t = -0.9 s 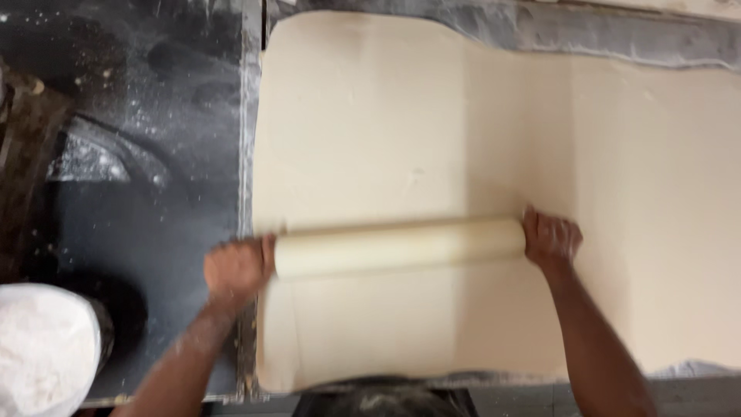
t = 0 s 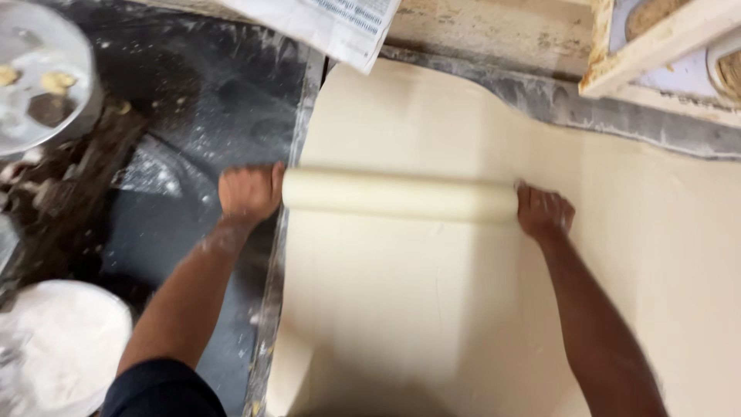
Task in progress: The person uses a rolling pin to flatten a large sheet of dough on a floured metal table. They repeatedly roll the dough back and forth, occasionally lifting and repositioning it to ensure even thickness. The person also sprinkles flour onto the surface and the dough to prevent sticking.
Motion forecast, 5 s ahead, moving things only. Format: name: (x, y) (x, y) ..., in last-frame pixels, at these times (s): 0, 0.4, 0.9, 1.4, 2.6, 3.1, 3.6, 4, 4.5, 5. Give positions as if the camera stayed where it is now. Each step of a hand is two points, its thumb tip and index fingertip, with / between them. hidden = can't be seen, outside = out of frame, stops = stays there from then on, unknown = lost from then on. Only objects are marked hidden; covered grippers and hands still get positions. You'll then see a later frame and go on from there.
cream-white rolling pin: (401, 196) (390, 372) outside (543, 395) (557, 125) (568, 297) outside (477, 324) outside (441, 389)
left hand: (278, 168)/(265, 185) (253, 349)/(251, 351) (249, 401)/(242, 404) (421, 359)/(399, 372) (468, 81)/(448, 96) (449, 272)/(433, 280) outside (358, 306)/(344, 314) (359, 415)/outside (303, 359)/(289, 387)
right hand: (519, 190)/(523, 193) (528, 357)/(528, 358) (523, 411)/(522, 413) (680, 392)/(669, 401) (670, 130)/(667, 130) (694, 293)/(687, 289) outside (610, 323)/(610, 331) outside/(631, 412) (578, 357)/(581, 358)

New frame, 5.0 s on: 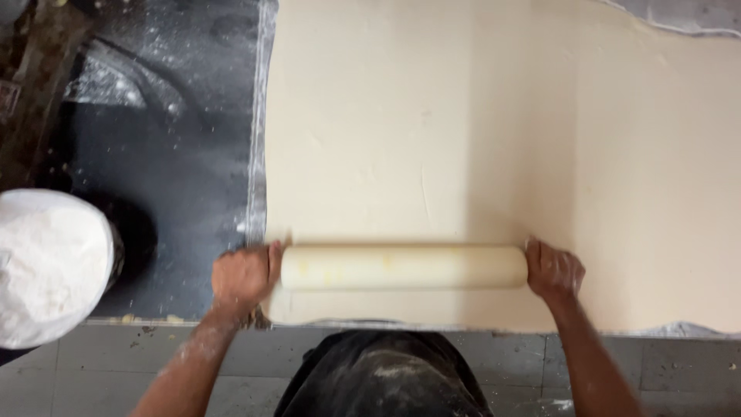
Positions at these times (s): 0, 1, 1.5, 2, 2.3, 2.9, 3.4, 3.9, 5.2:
cream-white rolling pin: (404, 266) (376, 33) (371, 282) (388, 346) (406, 312) (387, 12) (374, 56) (360, 256) (539, 177)
left hand: (275, 240)/(264, 267) outside/(241, 14) (237, 263)/(232, 270) (255, 329)/(246, 339) (277, 286)/(267, 306) outside (249, 15)/(239, 36) (232, 238)/(227, 243) (425, 143)/(422, 150)
right hand: (531, 237)/(535, 240) (496, 34)/(500, 37) (496, 259)/(498, 262) (512, 321)/(514, 321) (532, 286)/(532, 293) (510, 3)/(515, 4) (493, 53)/(496, 56) (486, 238)/(487, 238) (650, 167)/(655, 165)

